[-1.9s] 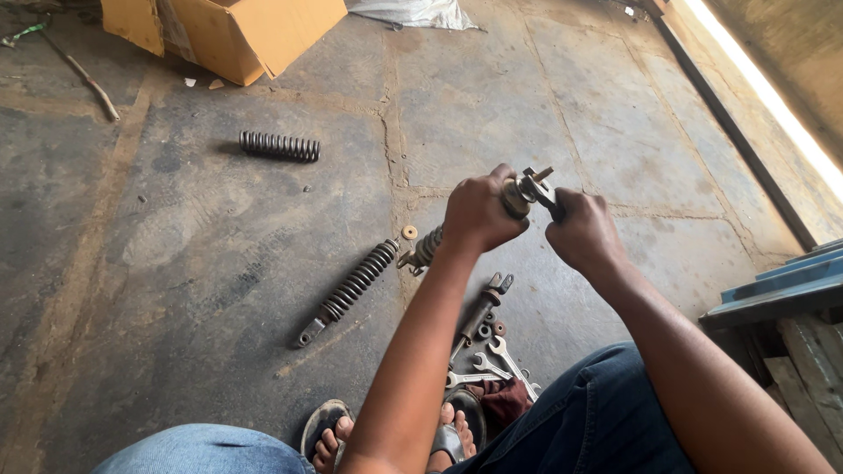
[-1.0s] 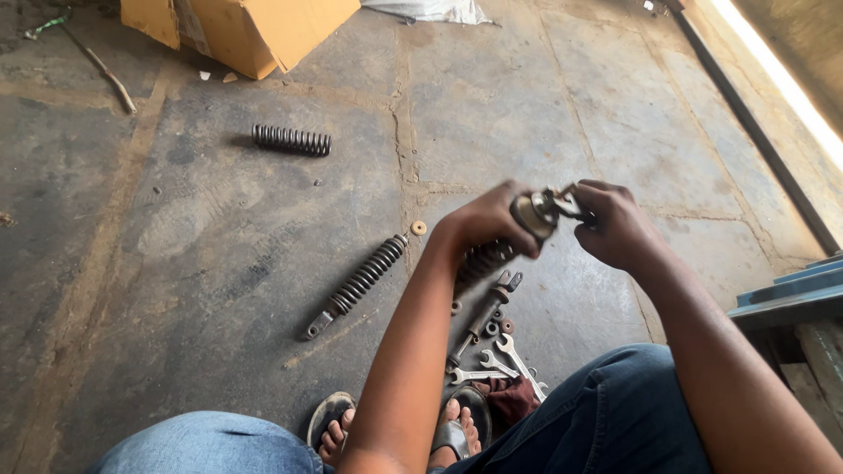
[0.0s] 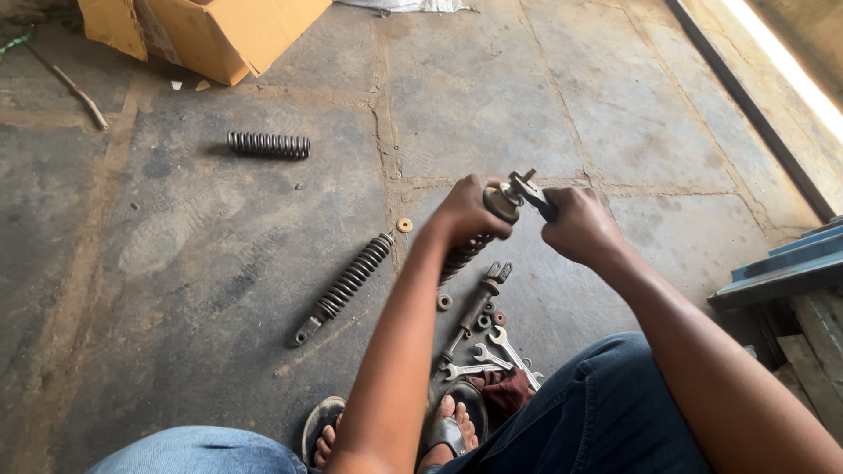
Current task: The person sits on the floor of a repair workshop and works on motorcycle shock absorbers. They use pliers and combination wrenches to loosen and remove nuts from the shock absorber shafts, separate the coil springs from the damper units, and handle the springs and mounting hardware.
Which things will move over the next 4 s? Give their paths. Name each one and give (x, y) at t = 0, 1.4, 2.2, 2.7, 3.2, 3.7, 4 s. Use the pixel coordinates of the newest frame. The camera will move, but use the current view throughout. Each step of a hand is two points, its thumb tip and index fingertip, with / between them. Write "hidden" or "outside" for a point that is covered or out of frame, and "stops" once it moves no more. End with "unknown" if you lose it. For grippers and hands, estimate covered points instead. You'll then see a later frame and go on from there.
shock absorber with grey coil spring and forked end: (477, 233) (470, 243) (436, 275) (397, 321) (402, 325) (436, 285) (441, 281)
red-handled pliers: (544, 204) (507, 212) (540, 248) (512, 256) (504, 285) (500, 251) (497, 252)
left hand: (505, 234)/(508, 205) (490, 263)/(494, 227) (438, 294)/(434, 246) (413, 332)/(390, 315) (417, 335)/(395, 318) (452, 288)/(436, 272) (451, 292)/(436, 274)
right hand: (557, 225)/(551, 221) (483, 238)/(505, 215) (526, 238)/(522, 226) (503, 261)/(504, 261) (524, 299)/(502, 275) (502, 254)/(512, 253) (495, 253)/(506, 248)

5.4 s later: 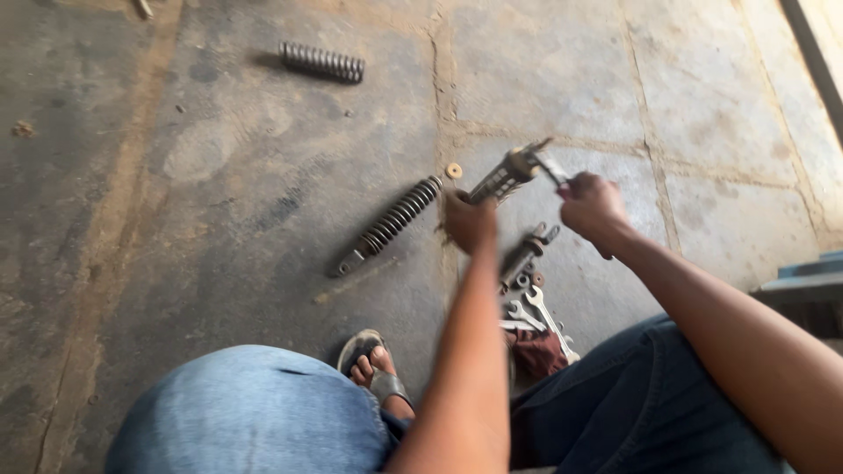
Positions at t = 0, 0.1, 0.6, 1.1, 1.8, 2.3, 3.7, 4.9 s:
shock absorber with grey coil spring and forked end: (493, 187) (501, 165) (491, 99) (599, 41) outside (488, 25) (475, 58) (533, 156)
red-handled pliers: (569, 190) (586, 182) (634, 193) (705, 167) (643, 163) (557, 197) (552, 255) (691, 222)
left hand: (498, 190)/(467, 179) (508, 156)/(508, 170) (481, 105)/(477, 50) (575, 9)/(570, 12) outside outside (540, 29)/outside (591, 55)/(547, 70)
right hand: (565, 198)/(568, 200) (579, 190)/(580, 189) (637, 222)/(606, 192) (654, 200)/(694, 131) (603, 191)/(653, 122) (539, 230)/(538, 171) (521, 278)/(544, 219) (689, 170)/(707, 182)

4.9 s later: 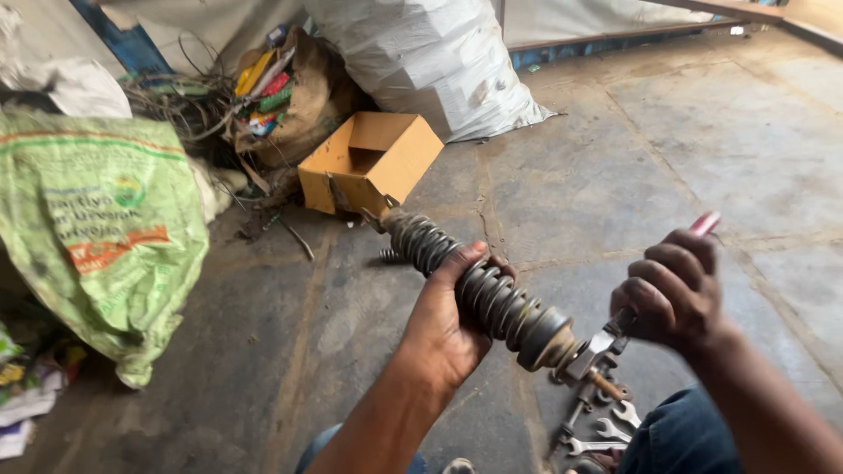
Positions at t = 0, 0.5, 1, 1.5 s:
shock absorber with grey coil spring and forked end: (485, 294) (428, 252) (472, 206) (458, 282)
red-handled pliers: (635, 309) (565, 353) (586, 325) hidden
left hand: (475, 242)/(478, 246) (433, 253)/(419, 213) (464, 261)/(440, 198) (446, 277)/(421, 236)
right hand: (619, 272)/(624, 278) (543, 362)/(549, 313) (556, 357)/(575, 313) (562, 339)/(568, 307)

